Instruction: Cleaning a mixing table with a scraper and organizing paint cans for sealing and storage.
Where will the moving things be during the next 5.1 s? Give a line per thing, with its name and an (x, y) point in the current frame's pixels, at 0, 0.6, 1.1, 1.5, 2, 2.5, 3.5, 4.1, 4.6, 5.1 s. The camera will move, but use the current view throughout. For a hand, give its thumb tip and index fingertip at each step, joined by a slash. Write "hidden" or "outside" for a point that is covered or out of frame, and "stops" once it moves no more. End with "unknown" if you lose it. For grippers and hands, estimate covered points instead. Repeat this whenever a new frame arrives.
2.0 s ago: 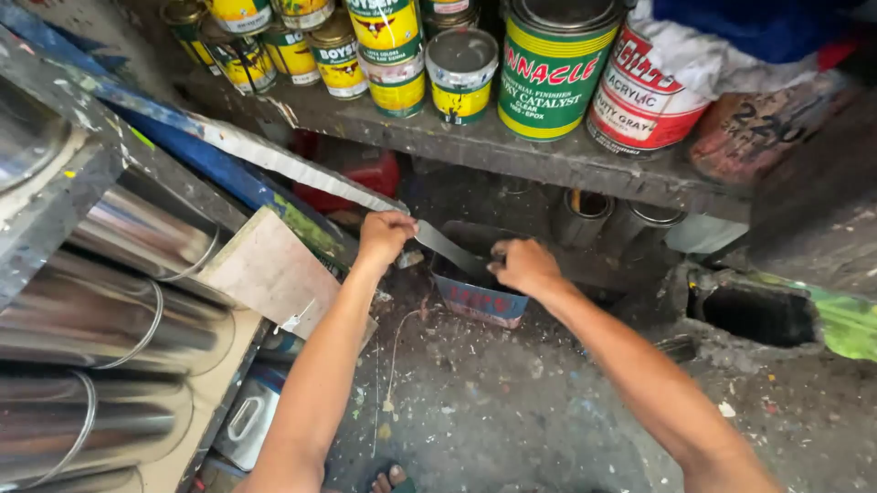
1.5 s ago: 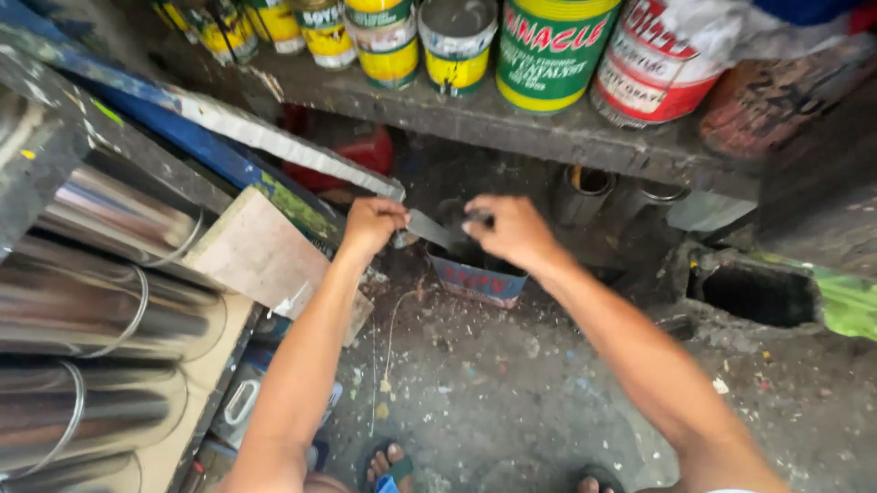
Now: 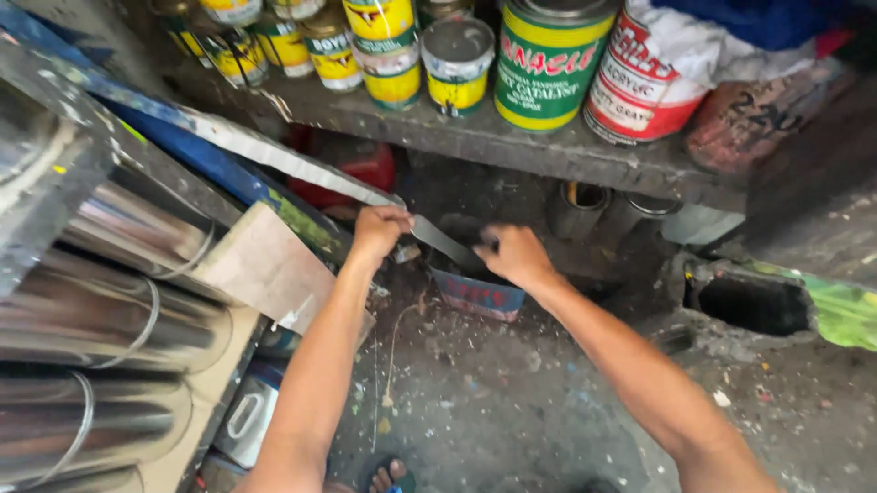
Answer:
long metal scraper blade: (436, 238) (444, 224) (452, 222) (448, 223) (438, 239) (435, 236) (454, 222) (448, 235) (440, 226) (442, 229)
dark paintbrush: (486, 245) (493, 216) (492, 230) (484, 228) (488, 248) (476, 236) (494, 244) (496, 235) (478, 232) (476, 232)
left hand: (414, 224)/(411, 214) (438, 212)/(439, 210) (442, 207)/(446, 207) (436, 207)/(442, 212) (413, 220)/(411, 215) (414, 222)/(413, 215) (440, 201)/(445, 207) (430, 218)/(427, 211) (432, 207)/(436, 212) (430, 213)/(439, 214)
right hand: (478, 249)/(482, 240) (488, 223)/(484, 203) (491, 245)/(483, 224) (481, 236)/(474, 217) (485, 253)/(484, 242) (470, 242)/(472, 230) (491, 253)/(483, 233) (492, 244)/(491, 232) (476, 240)/(470, 221) (475, 245)/(468, 221)

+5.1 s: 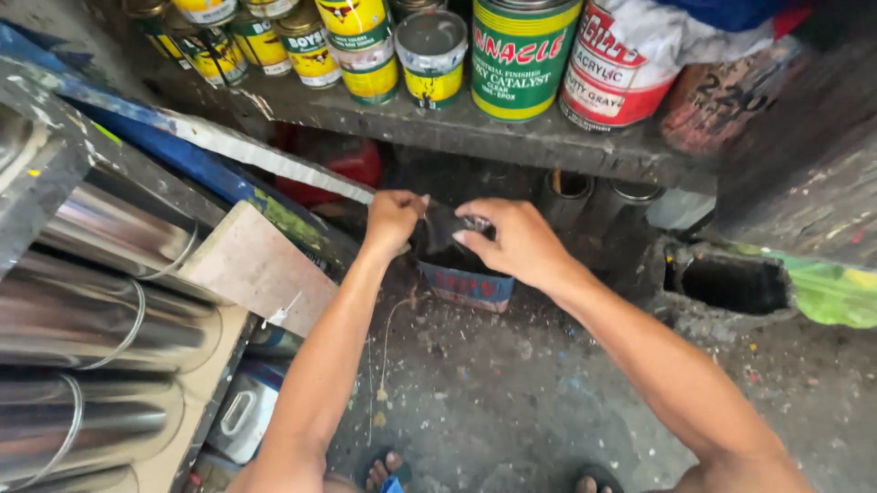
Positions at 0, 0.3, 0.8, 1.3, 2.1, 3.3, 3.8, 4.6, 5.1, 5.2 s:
long metal scraper blade: (432, 223) (419, 226) (425, 232) (436, 226) (445, 215) (455, 227) (445, 220) (430, 227) (447, 219) (450, 214)
dark paintbrush: (463, 223) (461, 224) (477, 244) (478, 218) (482, 210) (480, 192) (490, 234) (478, 232) (477, 235) (484, 237)
left hand: (420, 207)/(428, 209) (405, 213)/(406, 211) (404, 216)/(402, 211) (419, 212)/(419, 205) (429, 203)/(436, 205) (434, 198)/(440, 197) (429, 203)/(433, 199) (409, 207)/(409, 202) (436, 197)/(442, 194) (437, 197)/(442, 194)
right hand: (463, 236)/(455, 213) (457, 230)/(453, 214) (475, 250)/(473, 240) (470, 227)/(471, 211) (472, 218)/(471, 202) (482, 199)/(476, 180) (480, 248)/(479, 235) (475, 240)/(473, 231) (482, 248)/(471, 223) (485, 250)/(473, 226)

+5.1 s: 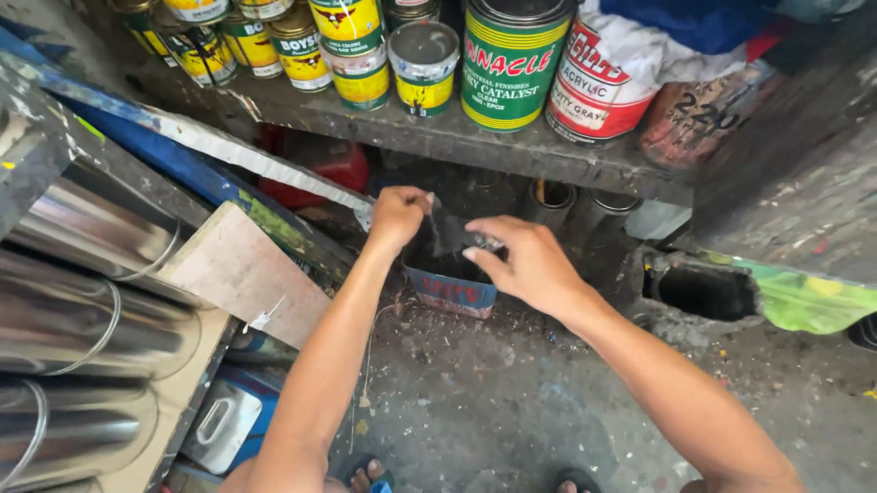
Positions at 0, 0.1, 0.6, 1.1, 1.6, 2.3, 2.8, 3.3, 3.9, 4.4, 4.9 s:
long metal scraper blade: (437, 223) (440, 219) (443, 225) (422, 231) (401, 225) (362, 205) (418, 221) (422, 228) (409, 222) (424, 216) (426, 215)
dark paintbrush: (470, 240) (477, 242) (479, 248) (475, 235) (450, 223) (457, 238) (465, 206) (461, 249) (457, 216) (474, 236) (446, 230)
left hand: (427, 202)/(433, 199) (428, 201)/(433, 198) (428, 206)/(429, 199) (401, 215)/(404, 208) (377, 205)/(376, 199) (288, 164)/(286, 160) (409, 206)/(414, 203) (406, 217)/(410, 206) (408, 206)/(408, 211) (415, 200)/(416, 192) (416, 196)/(416, 192)
right hand: (474, 253)/(464, 228) (478, 254)/(466, 230) (476, 255)/(468, 237) (467, 242)/(467, 229) (443, 239)/(446, 225) (447, 253)/(450, 243) (462, 216)/(458, 197) (465, 262)/(472, 255) (451, 230)/(447, 210) (486, 252)/(473, 230) (469, 270)/(457, 253)

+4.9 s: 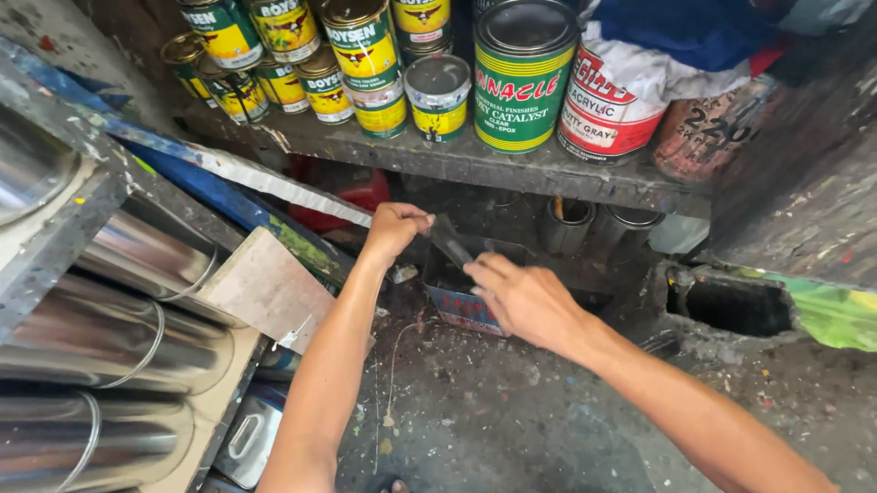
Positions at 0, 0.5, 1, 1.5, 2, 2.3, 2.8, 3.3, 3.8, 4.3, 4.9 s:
dark paintbrush: (459, 253) (457, 255) (468, 265) (489, 273) (461, 258) (458, 259) (458, 259) (481, 268) (494, 224) (510, 224) (492, 247)
left hand: (432, 221)/(432, 216) (436, 221)/(435, 218) (434, 229)/(435, 224) (429, 233)/(433, 228) (433, 222)/(434, 219) (434, 222)/(432, 219) (431, 227)/(432, 220) (427, 227)/(428, 224) (436, 226)/(440, 227) (448, 232)/(449, 229) (429, 230)/(429, 222)
right hand: (481, 291)/(470, 276) (477, 301)/(469, 288) (485, 300)/(474, 283) (493, 283)/(492, 273) (480, 300)/(465, 277) (472, 304)/(463, 285) (475, 302)/(463, 282) (484, 281)/(477, 262) (494, 230)/(491, 213) (507, 229)/(506, 215) (484, 255)/(485, 240)

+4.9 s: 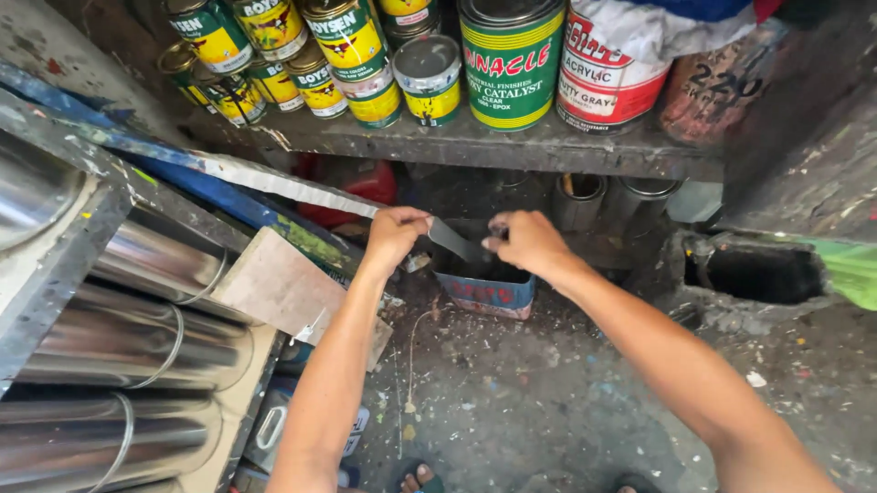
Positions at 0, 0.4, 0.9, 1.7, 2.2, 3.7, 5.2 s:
long metal scraper blade: (449, 238) (441, 229) (439, 229) (430, 247) (446, 244) (433, 247) (395, 228)
dark paintbrush: (496, 237) (458, 258) (454, 253) (475, 247) (501, 248) (479, 242) (475, 233)
left hand: (432, 224)/(432, 216) (432, 212)/(434, 209) (430, 212)/(434, 211) (406, 234)/(406, 230) (421, 228)/(425, 222) (413, 238)/(409, 229) (329, 196)/(331, 192)
right hand: (489, 245)/(489, 230) (475, 287)/(460, 265) (473, 288)/(460, 265) (473, 254)/(475, 244) (497, 258)/(504, 246) (472, 249)/(473, 238) (474, 245)/(471, 229)

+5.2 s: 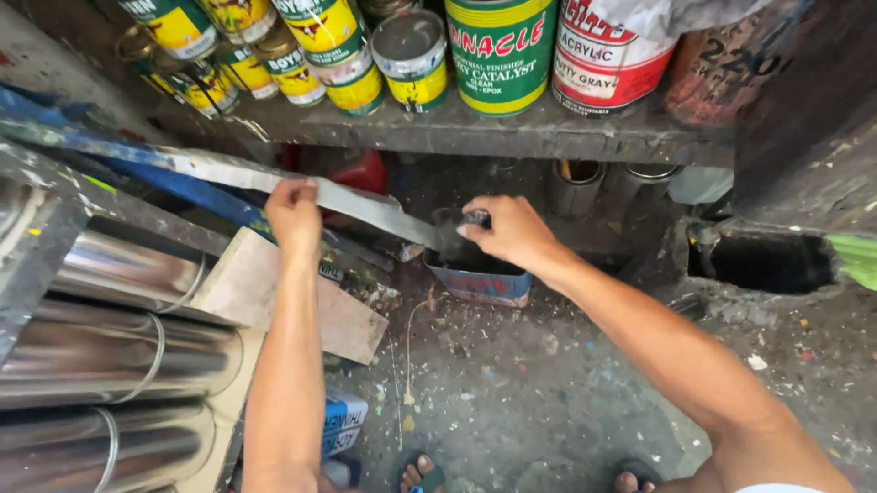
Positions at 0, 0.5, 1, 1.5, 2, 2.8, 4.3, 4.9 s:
long metal scraper blade: (384, 216) (378, 216) (396, 220) (393, 218) (425, 226) (412, 224) (447, 224) (442, 226)
dark paintbrush: (467, 220) (484, 245) (461, 222) (458, 226) (455, 219) (468, 233) (490, 238) (475, 213)
left hand: (311, 187)/(313, 183) (293, 180)/(296, 183) (338, 192)/(340, 193) (335, 192)/(336, 193) (408, 214)/(405, 215) (371, 201)/(371, 194) (427, 218)/(426, 195) (426, 213)/(424, 206)
right hand: (466, 233)/(462, 215) (481, 257)/(486, 248) (459, 233)/(463, 223) (453, 240)/(460, 230) (449, 230)/(450, 214) (463, 246)/(468, 237) (485, 252)/(488, 242) (472, 230)/(466, 208)

